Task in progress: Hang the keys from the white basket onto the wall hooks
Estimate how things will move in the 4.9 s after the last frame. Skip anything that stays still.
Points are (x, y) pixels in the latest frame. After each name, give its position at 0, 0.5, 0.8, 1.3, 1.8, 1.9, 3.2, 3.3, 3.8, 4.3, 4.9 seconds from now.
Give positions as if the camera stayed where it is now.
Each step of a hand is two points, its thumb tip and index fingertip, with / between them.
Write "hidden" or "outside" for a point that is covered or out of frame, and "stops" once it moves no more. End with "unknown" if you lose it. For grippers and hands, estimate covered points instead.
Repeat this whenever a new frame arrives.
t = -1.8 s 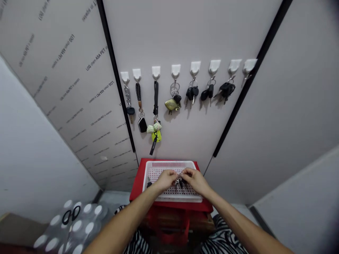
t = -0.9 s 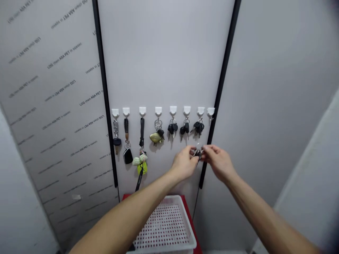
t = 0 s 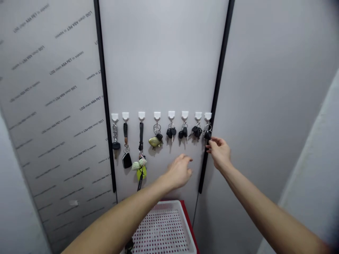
black key with metal clip: (116, 142) (116, 142) (116, 142) (116, 142) (117, 139) (116, 134) (140, 189) (143, 198) (132, 225) stops
black fob with braided strap: (127, 152) (127, 152) (127, 152) (127, 152) (125, 148) (125, 142) (141, 196) (144, 211) hidden hidden hidden
neon green charm keychain with strap: (140, 165) (140, 165) (140, 165) (140, 165) (137, 166) (134, 163) (164, 221) (163, 221) (163, 227) stops
keys with gold ornament: (156, 140) (156, 140) (156, 140) (156, 140) (156, 140) (156, 140) (156, 140) (156, 140) (156, 137) (155, 133) (158, 135)
bunch of black-headed keys: (171, 133) (171, 133) (171, 133) (171, 133) (171, 133) (171, 133) (171, 133) (171, 133) (170, 130) (168, 119) (171, 119)
left hand: (191, 168)/(194, 159) (150, 193)/(155, 183) (130, 150)/(114, 128) (127, 142)/(115, 123) (125, 145)/(114, 136) (125, 146)/(114, 134) (141, 192)/(143, 188) (144, 204)/(147, 199) (159, 141)/(152, 134) (149, 117)/(150, 116) (159, 119)/(160, 116)
right hand: (209, 140)/(210, 138) (156, 205)/(152, 205) (158, 147)/(169, 125) (151, 147)/(152, 133) (132, 146)/(133, 146) (132, 138)/(133, 140) (159, 208)/(154, 206) (159, 204)/(155, 202) (167, 130)/(171, 127) (172, 119)/(171, 117) (171, 114)/(171, 116)

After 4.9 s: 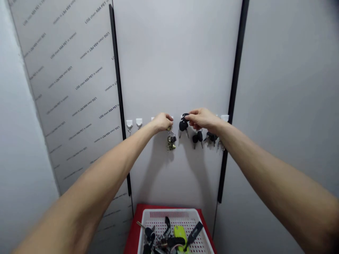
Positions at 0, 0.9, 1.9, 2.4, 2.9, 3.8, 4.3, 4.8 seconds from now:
keys with gold ornament: (171, 140) (168, 143) (177, 149) (189, 232) hidden hidden hidden hidden
bunch of black-headed keys: (184, 124) (170, 152) (176, 142) hidden hidden hidden hidden hidden
bunch of black-headed keys: (198, 138) (198, 138) (198, 138) (198, 138) (202, 134) (182, 201) (169, 224) hidden
large bunch of black keys: (211, 138) (211, 138) (211, 138) (211, 138) (214, 134) (188, 205) hidden hidden
black keys on metal rings: (224, 137) (224, 137) (224, 137) (224, 137) (224, 137) (224, 137) (224, 136) (232, 116)
left hand: (172, 124)/(173, 122) (172, 135)/(174, 132) (166, 131)/(169, 134) (182, 145)/(183, 142) (208, 138)/(202, 136) (184, 206)/(188, 202) (167, 234)/(170, 226) unknown
right hand: (184, 119)/(185, 121) (173, 142)/(170, 143) (179, 133)/(176, 132) (183, 217)/(177, 214) (212, 136)/(214, 130) (189, 199)/(181, 201) (222, 137)/(226, 133) (233, 116)/(231, 115)

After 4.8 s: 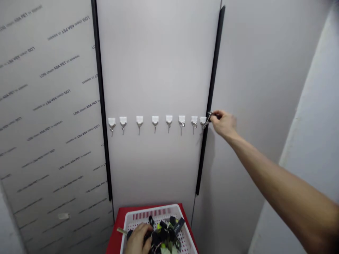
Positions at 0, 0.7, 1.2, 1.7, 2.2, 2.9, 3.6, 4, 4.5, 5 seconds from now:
black key with metal clip: (131, 236) (131, 236) (131, 236) (131, 236) (132, 238) (134, 242) (139, 224) (141, 216) (133, 203) (112, 146)
black keys on metal rings: (210, 118) (166, 228) hidden hidden hidden hidden hidden hidden hidden hidden
right hand: (211, 117)/(209, 116) (168, 216)/(166, 224) (154, 142)/(153, 164) (151, 146)/(152, 167) (142, 219)/(145, 222) (145, 232)/(145, 236) (145, 226)/(139, 230) (148, 212)/(147, 215) (136, 185)/(135, 186) (110, 141)/(108, 135)

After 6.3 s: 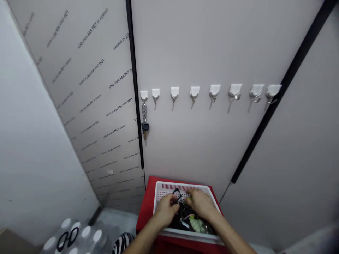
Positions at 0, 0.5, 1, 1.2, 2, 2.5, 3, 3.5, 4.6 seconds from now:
neon green charm keychain with strap: (194, 222) (195, 225) (185, 212) (182, 209) (171, 193) (168, 174) (149, 145) (152, 143) (155, 145)
left hand: (176, 206)/(177, 200) (175, 207)/(177, 199) (175, 193)/(170, 180) (177, 182)/(173, 171) (174, 157)/(171, 156) (164, 137)/(163, 136) (151, 110)/(148, 109) (151, 108)/(151, 108) (175, 217)/(181, 208)
right hand: (188, 199)/(186, 193) (182, 196)/(181, 197) (178, 185)/(182, 189) (181, 172)/(184, 176) (177, 147)/(179, 148) (176, 132)/(177, 135) (157, 104)/(157, 107) (157, 104)/(156, 107) (181, 217)/(175, 209)

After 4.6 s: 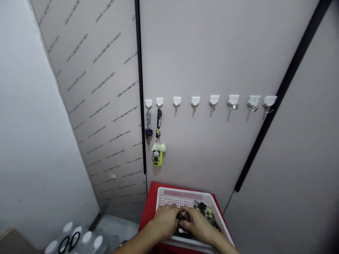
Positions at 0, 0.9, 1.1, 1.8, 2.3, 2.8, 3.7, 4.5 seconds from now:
bunch of black-headed keys: hidden (184, 212) (182, 213) (181, 212) (179, 208) (183, 187) (182, 123) (176, 123)
left hand: (177, 223)/(183, 214) (183, 220)/(183, 214) (179, 218)/(180, 216) (175, 212)/(178, 207) (177, 207)/(179, 204) (185, 192)/(185, 187) (178, 121)/(179, 115) (176, 174)/(179, 170)
right hand: (183, 224)/(177, 216) (186, 203)/(183, 205) (182, 201)/(180, 205) (186, 206)/(184, 212) (183, 215)/(178, 203) (185, 182)/(182, 182) (182, 111)/(180, 110) (185, 169)/(181, 168)

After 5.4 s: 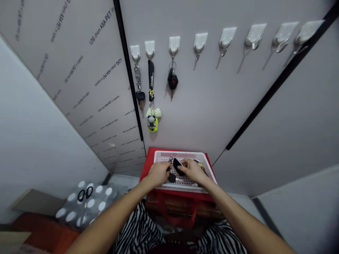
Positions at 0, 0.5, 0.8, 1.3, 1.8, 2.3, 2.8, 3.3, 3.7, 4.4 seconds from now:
black fob with braided strap: (177, 166) (178, 166) (176, 170) (180, 157) (187, 98) (188, 101) stops
keys with gold ornament: (198, 167) (198, 167) (198, 167) (198, 167) (198, 167) (198, 167) (196, 166) (193, 172) (191, 169) (184, 160)
left hand: (167, 172)/(172, 170) (174, 152)/(174, 151) (179, 164)/(180, 161) (184, 153)/(182, 152) (191, 87)/(192, 88) (188, 97)/(188, 93) (184, 171)/(187, 167) (184, 175)/(186, 161) (184, 170)/(185, 168) (181, 154)/(181, 152)
right hand: (178, 167)/(178, 168) (179, 170)/(178, 168) (182, 156)/(179, 163) (183, 141)/(184, 137) (194, 60)/(198, 63) (195, 69)/(198, 71) (197, 170)/(194, 166) (195, 169)/(190, 168) (191, 161)/(188, 158) (188, 160)/(187, 161)

